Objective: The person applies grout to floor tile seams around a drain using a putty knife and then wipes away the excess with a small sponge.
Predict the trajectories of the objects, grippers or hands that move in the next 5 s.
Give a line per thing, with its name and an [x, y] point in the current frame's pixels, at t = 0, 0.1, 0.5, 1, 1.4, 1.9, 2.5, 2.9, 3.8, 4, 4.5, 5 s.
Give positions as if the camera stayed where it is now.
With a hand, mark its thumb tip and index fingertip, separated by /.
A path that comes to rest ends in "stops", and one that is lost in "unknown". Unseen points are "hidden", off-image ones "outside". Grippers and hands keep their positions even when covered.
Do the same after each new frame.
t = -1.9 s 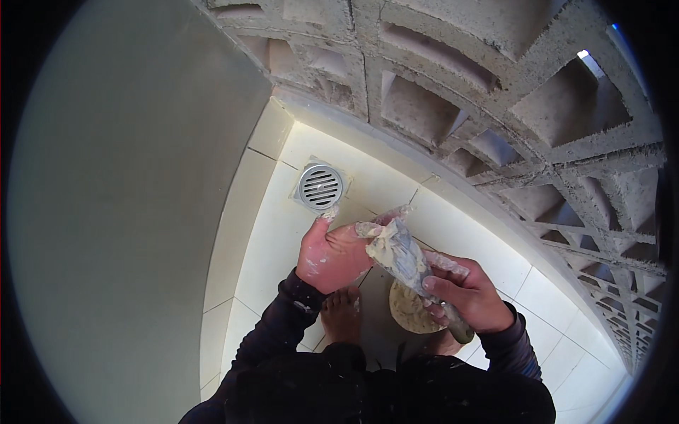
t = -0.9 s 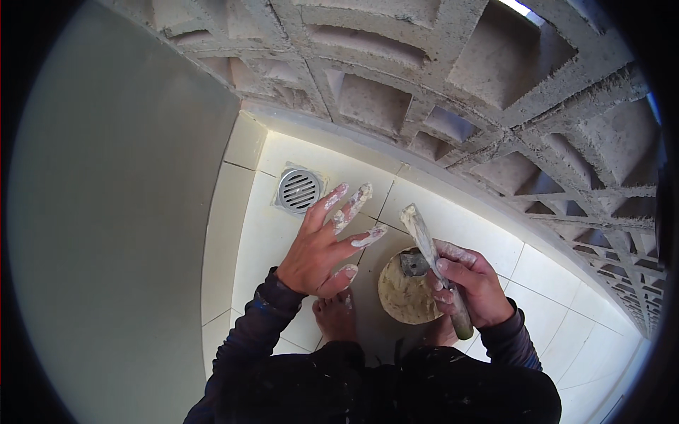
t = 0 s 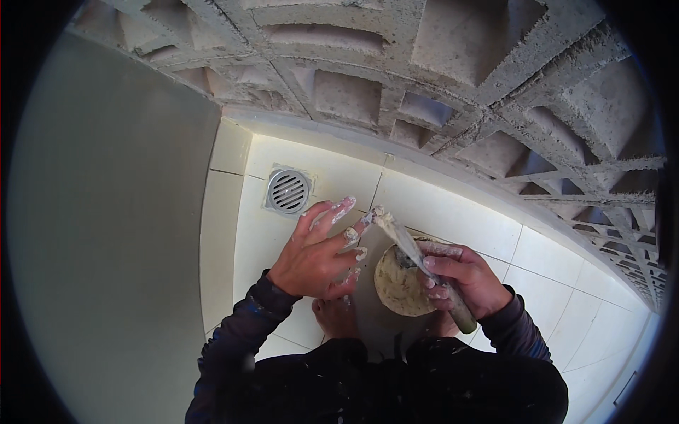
putty knife with green-tipped handle: [422, 263] [435, 253] [421, 274] [421, 274] [406, 279] [400, 292] [410, 245] [388, 238] [407, 240] stops
left hand: [351, 274]/[355, 255] [348, 277]/[352, 261] [298, 234]/[333, 231] [301, 238]/[343, 223] [329, 259]/[364, 211] [351, 239]/[349, 189] [345, 245]/[352, 216] [328, 233]/[355, 218] [252, 143]/[253, 147] [250, 141]/[250, 145] [239, 135]/[239, 140] [246, 148]/[247, 153]
right hand: [429, 259]/[414, 260] [441, 247]/[428, 250] [424, 272]/[410, 253] [426, 280]/[411, 247] [408, 278]/[390, 272] [405, 293]/[386, 279] [414, 258]/[407, 227] [409, 262]/[388, 236] [419, 256]/[406, 232] [418, 255]/[405, 231] [420, 256]/[410, 233] [422, 256]/[410, 234]

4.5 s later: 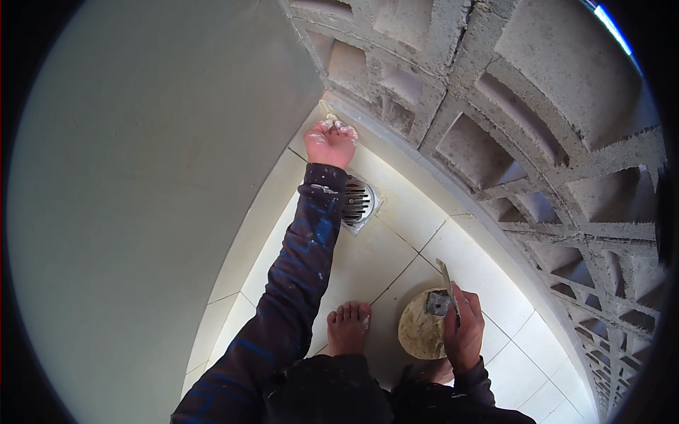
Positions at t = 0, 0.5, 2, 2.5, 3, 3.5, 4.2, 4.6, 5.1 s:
putty knife with green-tipped handle: [451, 293] [451, 293] [452, 299] [450, 299] [451, 297] [412, 278] [326, 173] [320, 165] [305, 162]
left hand: [324, 122]/[323, 128] [326, 139]/[326, 144] [330, 123]/[326, 126] [333, 133]/[331, 136] [326, 125]/[324, 129] [305, 208]/[304, 204] [277, 251]/[282, 239] stops
right hand: [454, 309]/[454, 286] [455, 309]/[454, 287] [457, 315]/[457, 293] [455, 315]/[454, 292] [454, 314]/[454, 289] [412, 278]/[407, 266] [327, 165]/[324, 161] [324, 156]/[320, 151] [315, 151]/[311, 139]

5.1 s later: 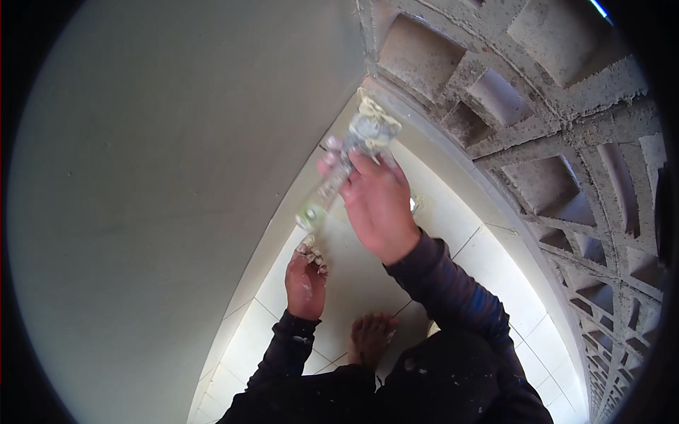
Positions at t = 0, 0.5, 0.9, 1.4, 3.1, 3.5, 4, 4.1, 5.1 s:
putty knife with green-tipped handle: [346, 164] [399, 234] [414, 265] [452, 299] [474, 327] [468, 321] [446, 274] [441, 268] [440, 276]
small dark grey grout sponge pad: [486, 329] [486, 329] [486, 329] [486, 329] [486, 329] [486, 329] [486, 329] [486, 329] [484, 351]
left hand: [304, 255]/[311, 241] [322, 232]/[331, 219] [358, 236]/[384, 228] [384, 246]/[406, 248] [323, 161]/[322, 162] [323, 185]/[327, 183] [331, 260]/[352, 226] [354, 275]/[379, 251] [420, 322]/[429, 308]
right hand: [359, 151]/[353, 136] [401, 237]/[387, 229] [423, 286]/[417, 253] [450, 307]/[444, 280] [468, 335]/[463, 318] [462, 321]/[457, 301] [435, 279]/[436, 242] [438, 272]/[430, 246] [475, 343]/[473, 337]

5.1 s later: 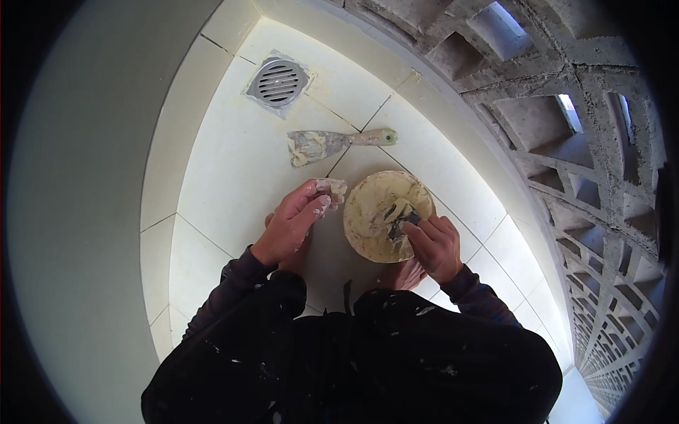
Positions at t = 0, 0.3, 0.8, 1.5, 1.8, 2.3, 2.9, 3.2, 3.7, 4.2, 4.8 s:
small dark grey grout sponge pad: [405, 225] [398, 219] [394, 208] [296, 211] [160, 170] [194, 50] [182, 73] [201, 62] [212, 38] [184, 79] [191, 72]
left hand: [324, 201]/[338, 186] [327, 204]/[346, 188] [324, 207]/[328, 188] [295, 205]/[314, 181] [273, 208]/[280, 175] [219, 197]/[221, 181] [226, 200]/[225, 185] stops
right hand: [413, 238]/[406, 228] [409, 230]/[413, 217] [386, 215]/[403, 203] [356, 190]/[342, 176] [320, 134]/[319, 119] [246, 55]/[246, 46] [240, 82]/[235, 75] [247, 75]/[244, 70] [260, 46]/[257, 39] [230, 91]/[234, 77] [239, 84]/[239, 75]

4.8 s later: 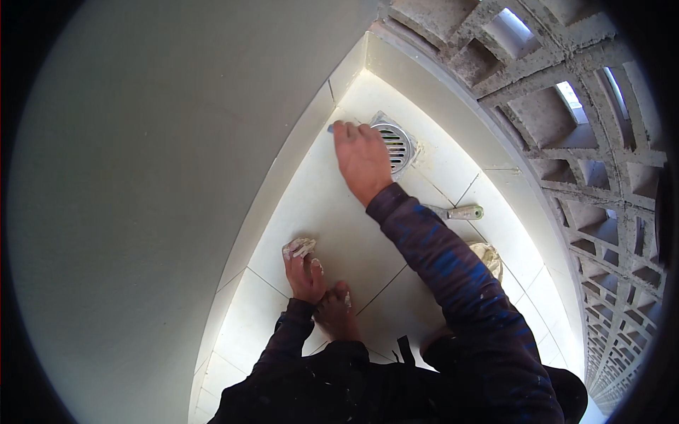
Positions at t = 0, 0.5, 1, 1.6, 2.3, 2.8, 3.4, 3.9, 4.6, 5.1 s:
small dark grey grout sponge pad: [333, 128] [336, 186] [426, 143] [388, 192] [418, 152] [433, 146] [429, 164] [389, 111] [364, 173] [355, 131]
right hand: [342, 140]/[342, 131] [343, 197]/[340, 183] [436, 149]/[430, 135] [398, 206]/[395, 191] [428, 162]/[421, 146] [435, 153]/[433, 139] [444, 171]/[433, 157] [402, 118]/[389, 106] [372, 181]/[367, 168] [357, 130]/[366, 138]

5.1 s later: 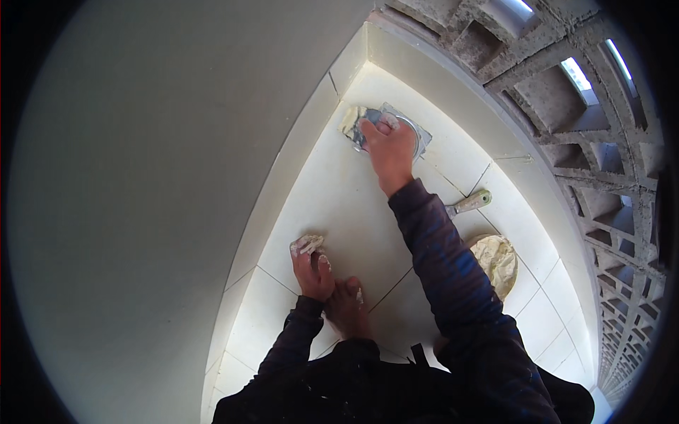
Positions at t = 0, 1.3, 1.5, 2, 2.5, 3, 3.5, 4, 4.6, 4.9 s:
small dark grey grout sponge pad: [360, 125] [335, 119] [333, 103] [322, 120] [333, 87] [320, 104] [319, 140] [327, 139] [329, 145] [364, 66]
right hand: [361, 125]/[371, 133] [334, 129]/[343, 115] [331, 119]/[343, 106] [324, 137]/[332, 118] [327, 106]/[338, 92] [318, 126]/[330, 104] [317, 149]/[324, 137] [326, 142]/[335, 132] [328, 140]/[336, 148] [358, 71]/[369, 77]

